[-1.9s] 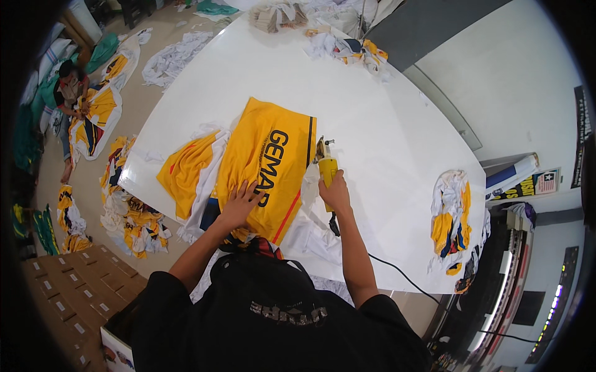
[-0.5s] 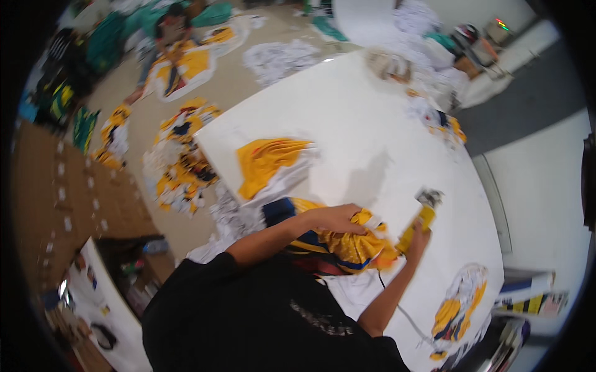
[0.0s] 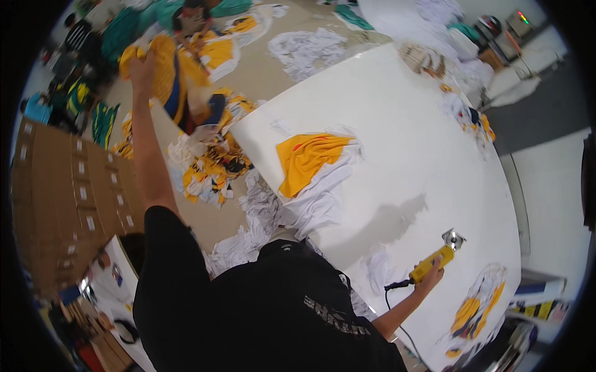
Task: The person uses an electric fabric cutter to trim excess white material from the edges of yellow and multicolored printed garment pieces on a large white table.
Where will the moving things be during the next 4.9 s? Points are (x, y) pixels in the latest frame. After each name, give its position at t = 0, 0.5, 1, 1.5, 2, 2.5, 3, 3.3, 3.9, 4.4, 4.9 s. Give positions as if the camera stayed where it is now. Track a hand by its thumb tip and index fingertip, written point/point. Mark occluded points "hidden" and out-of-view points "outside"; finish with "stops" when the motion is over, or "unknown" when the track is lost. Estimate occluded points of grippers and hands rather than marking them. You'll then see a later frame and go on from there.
yellow electric fabric cutter: (434, 261) (419, 290) (410, 307) (413, 319) (416, 291) (408, 273) (420, 258) (423, 255) (432, 247) (447, 235) (412, 264)
yellow sleeve piece with red diamond: (309, 160) (314, 136) (430, 224) (412, 279) (456, 207) (423, 188) (420, 188) (420, 188) (420, 188) (420, 188) (389, 184)
left hand: (158, 51)/(151, 51) (329, 133)/(314, 121) (413, 241)/(422, 237) (447, 229)/(453, 216) (422, 216)/(439, 199) (389, 190)/(407, 170) (390, 191)/(406, 170) unknown
right hand: (440, 257)/(435, 261) (426, 291)/(418, 289) (411, 311)/(407, 305) (415, 321)/(412, 314) (413, 291)/(414, 290) (398, 282)/(412, 281) (410, 265)/(421, 266) (413, 260)/(423, 263) (422, 250)/(431, 255) (438, 237)/(445, 243) (403, 274)/(416, 272)

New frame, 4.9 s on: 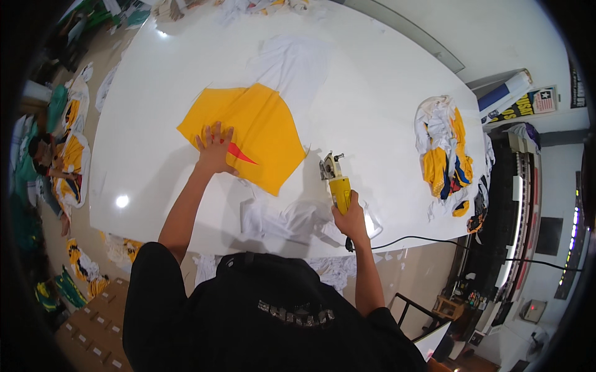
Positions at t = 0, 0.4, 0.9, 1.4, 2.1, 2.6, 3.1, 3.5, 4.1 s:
yellow electric fabric cutter: (339, 188) (330, 197) (341, 208) (336, 214) (328, 206) (327, 206) (324, 198) (316, 178) (305, 127)
yellow sleeve piece with red diamond: (246, 133) (244, 136) (242, 141) (240, 145) (238, 152) stops
right hand: (337, 206)/(351, 191) (330, 218)/(343, 199) (341, 227)/(353, 208) (339, 232)/(350, 212) (332, 225)/(342, 202) (328, 224)/(340, 202) (324, 217)/(336, 196) (316, 197)/(328, 178) (309, 146)/(317, 127)

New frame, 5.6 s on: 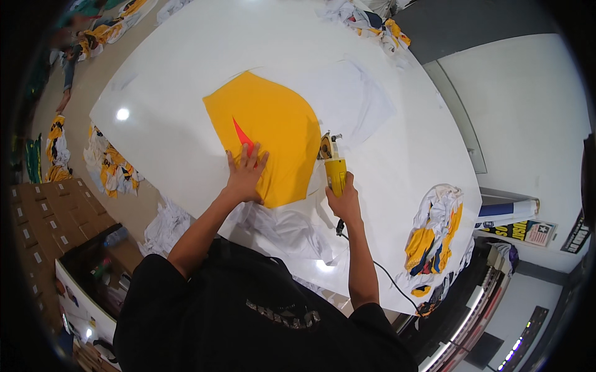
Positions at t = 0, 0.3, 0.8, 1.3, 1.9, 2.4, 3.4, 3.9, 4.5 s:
yellow electric fabric cutter: hidden (337, 159) (338, 138) (335, 120) (329, 103) (321, 94) (295, 79) (281, 74) (283, 112)
yellow sleeve piece with red diamond: (266, 136) (266, 136) (266, 136) (266, 136) (266, 136) (266, 136) (266, 136) (266, 136) (156, 114)

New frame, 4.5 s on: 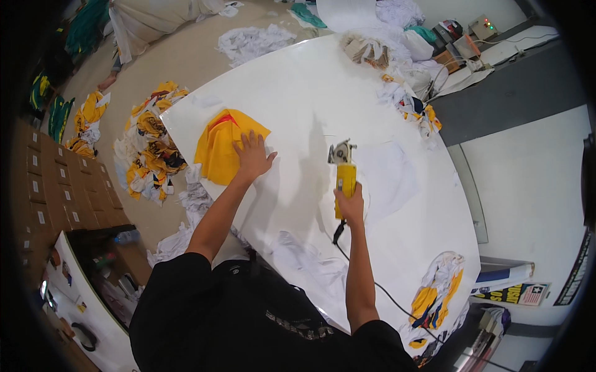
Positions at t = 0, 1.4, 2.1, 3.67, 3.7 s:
yellow electric fabric cutter: (346, 178) (284, 211) (270, 185) (268, 138) (268, 137)
left hand: (269, 151)/(258, 136) (200, 176)/(219, 135) (210, 178)/(226, 136) stops
right hand: (335, 191)/(350, 183) (276, 228)/(297, 217) (263, 204)/(282, 190) (262, 154)/(277, 146) (262, 154)/(277, 146)

